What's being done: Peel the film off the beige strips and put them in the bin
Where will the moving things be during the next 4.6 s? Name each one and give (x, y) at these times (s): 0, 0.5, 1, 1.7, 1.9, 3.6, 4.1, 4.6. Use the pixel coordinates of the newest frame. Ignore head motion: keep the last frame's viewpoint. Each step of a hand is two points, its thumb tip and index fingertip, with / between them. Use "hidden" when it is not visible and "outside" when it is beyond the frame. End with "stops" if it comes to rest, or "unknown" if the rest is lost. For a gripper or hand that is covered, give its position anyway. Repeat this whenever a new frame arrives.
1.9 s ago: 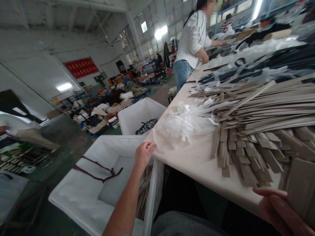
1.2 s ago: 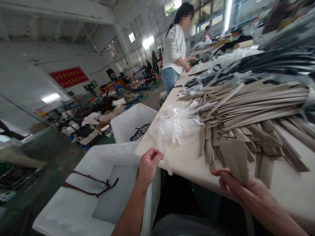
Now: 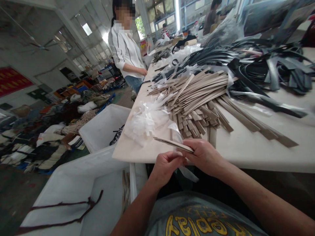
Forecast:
beige strip: (173, 145) (181, 136) (191, 132) (193, 151) (193, 152) (186, 148) (182, 143) (180, 144)
beige strip: (186, 149) (193, 142) (204, 139) (210, 158) (209, 157) (197, 157) hidden hidden
clear plastic film sleeve: (181, 161) (185, 157) (168, 145) (174, 136) (174, 136) (172, 129) (169, 128) (173, 137)
left hand: (184, 158)/(187, 161) (194, 180)/(198, 181) (176, 149)/(177, 155) (176, 133)/(178, 134) (175, 133)/(176, 134) (180, 134)/(183, 137) (179, 137)/(184, 135) (180, 141)/(185, 142)
right hand: (181, 150)/(187, 157) (184, 142)/(190, 151) (201, 138)/(197, 154) (204, 159)/(204, 173) (203, 159)/(202, 173) (196, 161)/(191, 172) unknown

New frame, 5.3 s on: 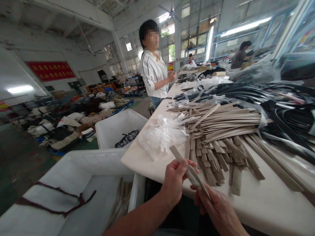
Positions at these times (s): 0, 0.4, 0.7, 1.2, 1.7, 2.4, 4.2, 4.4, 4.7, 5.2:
beige strip: (190, 172) (177, 175) (173, 179) (145, 178) hidden hidden hidden hidden hidden hidden
beige strip: (202, 187) (191, 189) (188, 198) (214, 186) (242, 173) (242, 181) (223, 174) (225, 178) (212, 187) (182, 171)
clear plastic film sleeve: (186, 168) (174, 169) (170, 174) (143, 174) hidden hidden hidden hidden hidden hidden
clear plastic film sleeve: hidden hidden hidden hidden hidden hidden (196, 158) (197, 161) (189, 172) (182, 184)
left hand: (183, 159)/(189, 163) (172, 162)/(178, 167) (165, 166)/(176, 172) (134, 160)/(149, 165) (110, 167)/(110, 167) (184, 141)/(184, 142) unknown
right hand: (197, 190)/(194, 197) (186, 192)/(185, 202) (181, 200)/(182, 206) unknown

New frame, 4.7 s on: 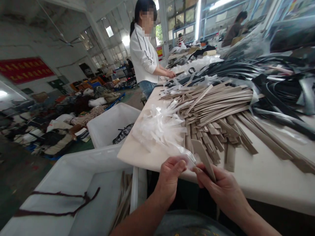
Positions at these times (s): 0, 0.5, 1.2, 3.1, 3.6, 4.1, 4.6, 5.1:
beige strip: (209, 170) (178, 159) (199, 170) hidden hidden (169, 176) (167, 177) (159, 177)
clear plastic film sleeve: (186, 159) (180, 172) (165, 156) hidden hidden (165, 172) (165, 174) (158, 175)
left hand: (183, 161)/(186, 160) (187, 179)/(188, 176) (170, 164)/(171, 169) unknown
right hand: (195, 169)/(195, 178) (173, 165)/(176, 170) (191, 173)/(192, 190) unknown

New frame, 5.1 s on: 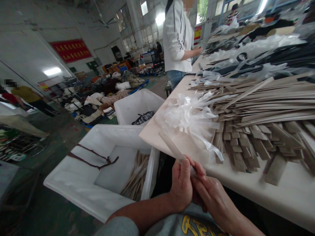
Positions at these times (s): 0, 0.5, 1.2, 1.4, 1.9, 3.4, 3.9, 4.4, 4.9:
beige strip: (185, 162) (104, 142) hidden hidden hidden hidden hidden hidden hidden
bunch of beige strips: hidden hidden hidden hidden hidden outside (268, 220) (263, 212) (259, 209)
beige strip: hidden hidden hidden hidden hidden (272, 177) (239, 179) (235, 178) (236, 175)
clear plastic film sleeve: (183, 160) (104, 142) hidden hidden hidden hidden hidden hidden hidden
clear plastic film sleeve: hidden hidden (212, 144) (213, 147) (218, 155) (206, 143) (200, 142) (202, 144) (203, 143)
left hand: (186, 159)/(195, 167) (105, 133)/(109, 135) (210, 162)/(212, 168) (221, 152)/(225, 159) (218, 151)/(217, 157) (206, 144)/(205, 148) (203, 144)/(203, 149) (204, 144)/(204, 148) (208, 145)/(207, 147)

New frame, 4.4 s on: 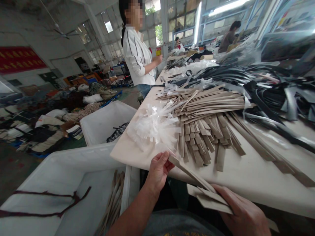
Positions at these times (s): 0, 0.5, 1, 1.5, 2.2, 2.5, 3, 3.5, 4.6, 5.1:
bunch of beige strips: (217, 199) (214, 197) (233, 179) (196, 148) (231, 187) (225, 197) (212, 176) (212, 167) (196, 168) (214, 168)
beige strip: (194, 176) (194, 172) (206, 162) (172, 147) (196, 168) (197, 170) (191, 162) (185, 152) (175, 157) (86, 158)
clear plastic film sleeve: (166, 151) (166, 150) (166, 151) (185, 161) (168, 144) (167, 144) (172, 144) (174, 139) (171, 154) (86, 158)
left hand: (167, 151)/(169, 154) (170, 151)/(171, 152) (175, 154)/(178, 159) (187, 164)/(189, 166) (168, 143)/(169, 145) (169, 144)/(169, 146) (180, 152)/(179, 155) (185, 150)/(187, 148) (181, 158)/(187, 162) (76, 143)/(83, 141)
right hand: (220, 200)/(210, 189) (224, 197)/(212, 184) (214, 173)/(210, 183) (181, 153)/(186, 157) (224, 192)/(222, 191) (226, 197)/(218, 187) (208, 179)/(206, 181) (199, 169)/(204, 184) (184, 168)/(189, 182) unknown

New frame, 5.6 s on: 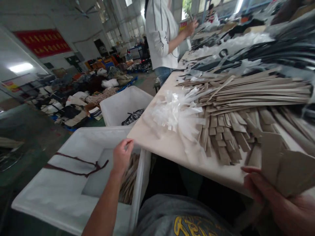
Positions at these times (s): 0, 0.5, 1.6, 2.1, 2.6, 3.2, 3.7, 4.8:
bunch of beige strips: (281, 177) (262, 177) (233, 171) (243, 198) (240, 196) (232, 183) (232, 180) (220, 177)
beige strip: hidden hidden (207, 154) (221, 171) (222, 170) (211, 168) (201, 158) (194, 158)
clear plastic film sleeve: hidden (183, 141) (182, 147) (189, 141) (188, 140) (192, 143) (193, 148) (191, 155)
left hand: (134, 142)/(135, 142) (189, 161)/(196, 160) (193, 160)/(190, 164) (192, 143)/(192, 146) (194, 146)/(194, 148) (200, 152)/(200, 155) (206, 160)/(208, 155) (191, 149)/(194, 149)
right hand: (247, 174)/(246, 173) (236, 172)/(226, 172) (221, 166)/(215, 179) (239, 199)/(231, 191) (247, 197)/(235, 186) (221, 186)/(219, 195) (217, 177)/(218, 192) (205, 176)/(210, 191)

